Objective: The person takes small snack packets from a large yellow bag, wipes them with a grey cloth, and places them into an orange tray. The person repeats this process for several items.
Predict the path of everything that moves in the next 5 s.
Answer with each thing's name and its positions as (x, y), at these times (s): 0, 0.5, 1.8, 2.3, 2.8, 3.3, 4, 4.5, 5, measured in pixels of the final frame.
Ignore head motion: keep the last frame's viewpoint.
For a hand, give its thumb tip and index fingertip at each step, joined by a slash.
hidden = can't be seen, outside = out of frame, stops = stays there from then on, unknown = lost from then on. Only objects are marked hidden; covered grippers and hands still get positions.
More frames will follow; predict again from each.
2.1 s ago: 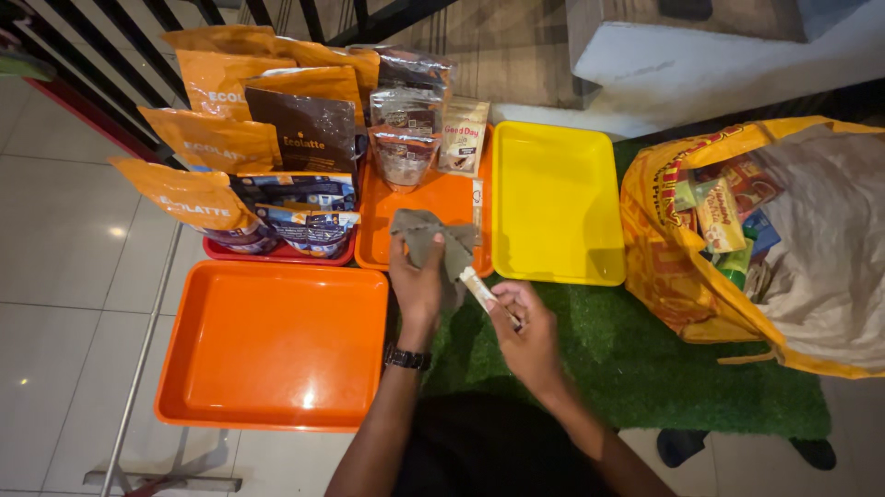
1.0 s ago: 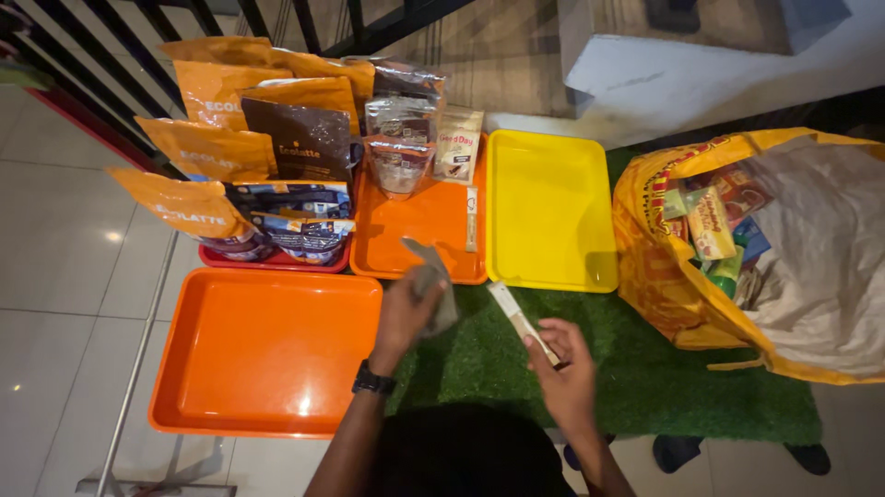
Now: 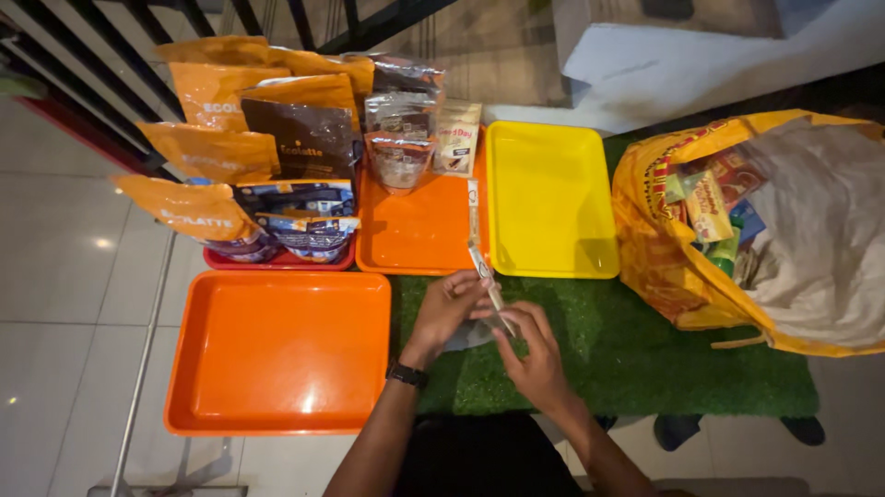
white and tan stick sachet: (491, 287) (468, 283) (462, 288) (466, 284) (458, 267) (443, 235) (452, 215) stops
left hand: (485, 285)/(493, 280) (461, 283)/(467, 273) (450, 275)/(457, 269) (454, 268)/(461, 264) (451, 262)/(454, 257) (442, 227)/(442, 227) (452, 205)/(446, 202) stops
right hand: (500, 332)/(503, 313) (484, 335)/(484, 314) (474, 330)/(471, 313) (479, 322)/(475, 313) (483, 277)/(486, 266) (500, 243)/(494, 205) stops

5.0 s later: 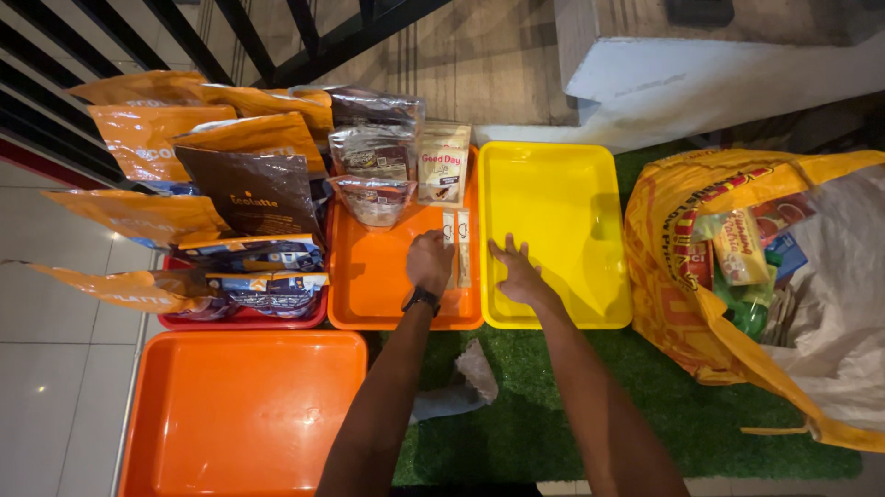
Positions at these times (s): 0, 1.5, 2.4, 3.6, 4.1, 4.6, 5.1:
left hand: (453, 246)/(442, 235) (459, 244)/(447, 239) (457, 245)/(445, 237) (451, 373)/(456, 366) (453, 362)/(460, 354) (569, 369)/(576, 361) (800, 402)/(799, 389)
right hand: (498, 290)/(489, 242) (500, 289)/(491, 241) (499, 290)/(491, 242) (500, 287)/(491, 245) (548, 345)/(551, 322) (750, 471)/(737, 445) outside

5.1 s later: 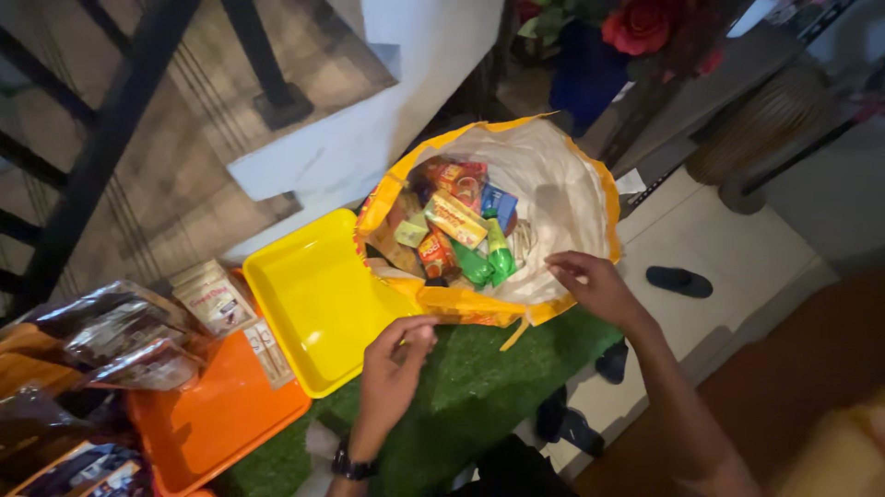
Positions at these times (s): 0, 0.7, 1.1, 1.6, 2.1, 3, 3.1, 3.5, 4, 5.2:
white and tan stick sachet: hidden hidden hidden hidden hidden (513, 202) (501, 202) (456, 276) (402, 371) (362, 459)
left hand: (428, 332)/(434, 322) (526, 259)/(524, 253) (521, 250)/(522, 249) (518, 244)/(519, 242) (527, 243)/(525, 240) (515, 194)/(503, 191) (506, 198)/(489, 199) (435, 298)/(423, 287) (423, 401)/(413, 389) (330, 469)/(325, 485)
right hand: (555, 271)/(550, 261) (542, 279)/(537, 272) (546, 280)/(540, 275) (554, 283)/(541, 270) (552, 281)/(539, 267) (522, 247)/(509, 233) (507, 246)/(497, 237) (488, 268)/(479, 257) (404, 373)/(390, 373) (360, 458)/(357, 446)

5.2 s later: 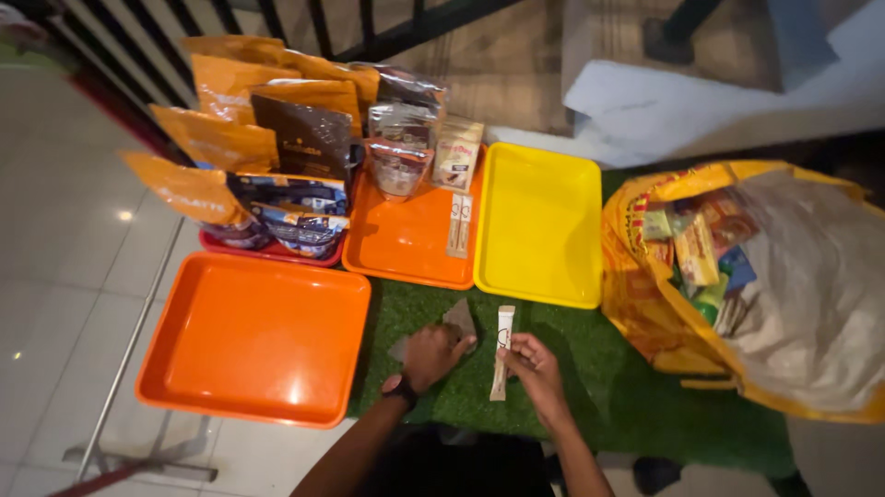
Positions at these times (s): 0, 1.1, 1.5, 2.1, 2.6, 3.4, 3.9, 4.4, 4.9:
grey cloth: (454, 326) (452, 315) (459, 300) (475, 276) (481, 253) (483, 251) (473, 240) (472, 243) (472, 263)
white and tan stick sachet: (502, 353) (478, 340) (490, 312) (484, 272) (491, 271) (504, 268) (504, 262) (509, 272) (507, 288)
left hand: (474, 338)/(455, 343) (443, 319)/(430, 323) (464, 303)/(460, 303) (490, 279)/(489, 275) (489, 257)/(491, 257) (494, 257)/(494, 262) (491, 243)/(489, 249) (487, 252)/(487, 254) (486, 274)/(488, 272)
right hand: (503, 352)/(503, 341) (480, 336)/(480, 327) (486, 305)/(484, 292) (495, 289)/(489, 268) (495, 278)/(496, 272) (503, 274)/(504, 262) (508, 278)/(507, 262) (508, 282)/(505, 268) (500, 291)/(499, 278)

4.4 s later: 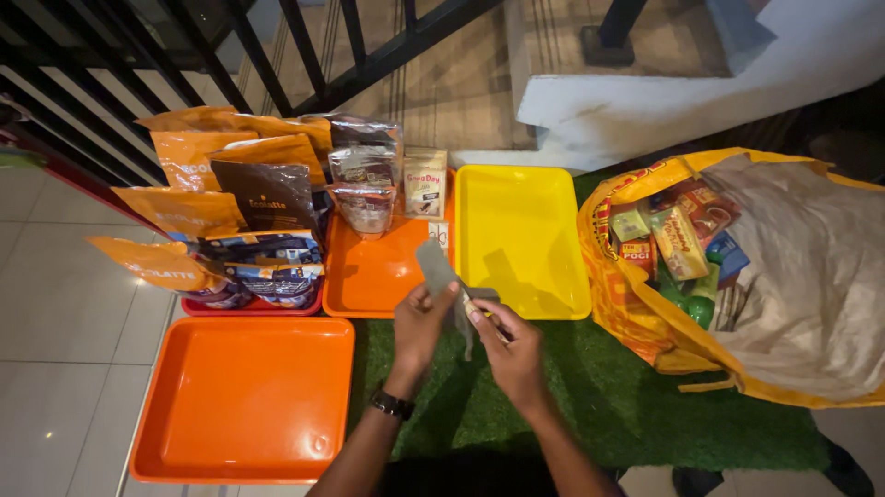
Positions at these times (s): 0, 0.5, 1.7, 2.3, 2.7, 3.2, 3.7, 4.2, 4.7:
grey cloth: (442, 280) (447, 301) (322, 324) (258, 381) (237, 391) (217, 373) (224, 368) (216, 396) (238, 385)
white and tan stick sachet: (477, 306) (478, 323) (332, 380) (251, 421) (248, 420) (240, 413) (269, 406) (288, 389) (211, 409)
left hand: (454, 289)/(456, 290) (456, 311)/(460, 307) (332, 338)/(339, 334) (261, 369)/(276, 365) (240, 378)/(258, 374) (224, 364)/(240, 357) (225, 380)/(244, 366) (192, 391)/(216, 405) (198, 383)/(226, 386)
right hand: (476, 317)/(473, 303) (471, 326)/(470, 313) (325, 389)/(338, 358) (242, 428)/(260, 404) (238, 430)/(256, 404) (233, 429)/(249, 401) (265, 420)/(280, 392) (318, 372)/(319, 367) (215, 394)/(234, 385)

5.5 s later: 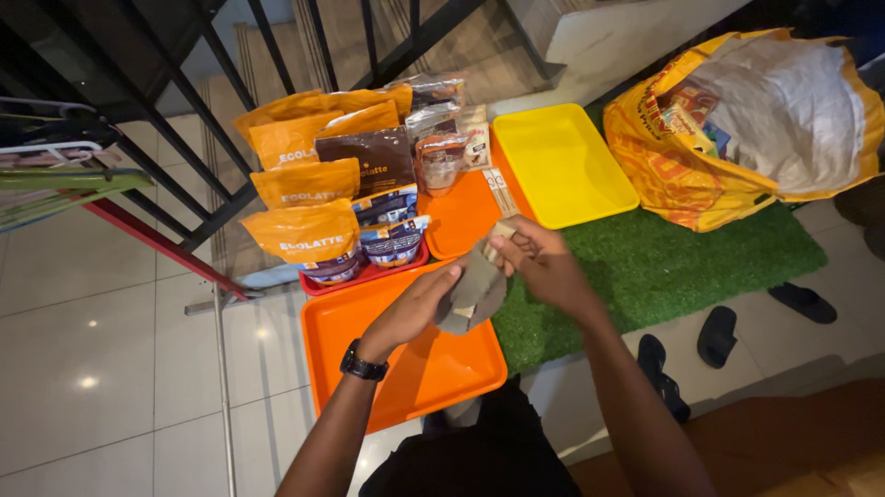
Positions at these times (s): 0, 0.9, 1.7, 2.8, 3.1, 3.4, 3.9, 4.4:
grey cloth: (472, 290) (477, 298) (485, 307) (480, 293) (482, 277) (490, 280) (463, 273) (499, 263)
white and tan stick sachet: (494, 253) (505, 245) (516, 252) (549, 277) (529, 273) (498, 269) (476, 288) (517, 293)
left hand: (462, 269)/(480, 263) (481, 283)/(483, 284) (491, 290)/(492, 285) (465, 262)/(472, 256) (466, 257)/(480, 259) (463, 267)/(488, 264) (454, 259)/(462, 258) (493, 263)/(499, 263)
right hand: (496, 242)/(490, 241) (515, 233)/(507, 228) (529, 242)/(518, 242) (542, 286)/(545, 273) (533, 293)/(532, 283) (499, 295)/(500, 282) (480, 300)/(480, 305) (512, 295)/(509, 294)

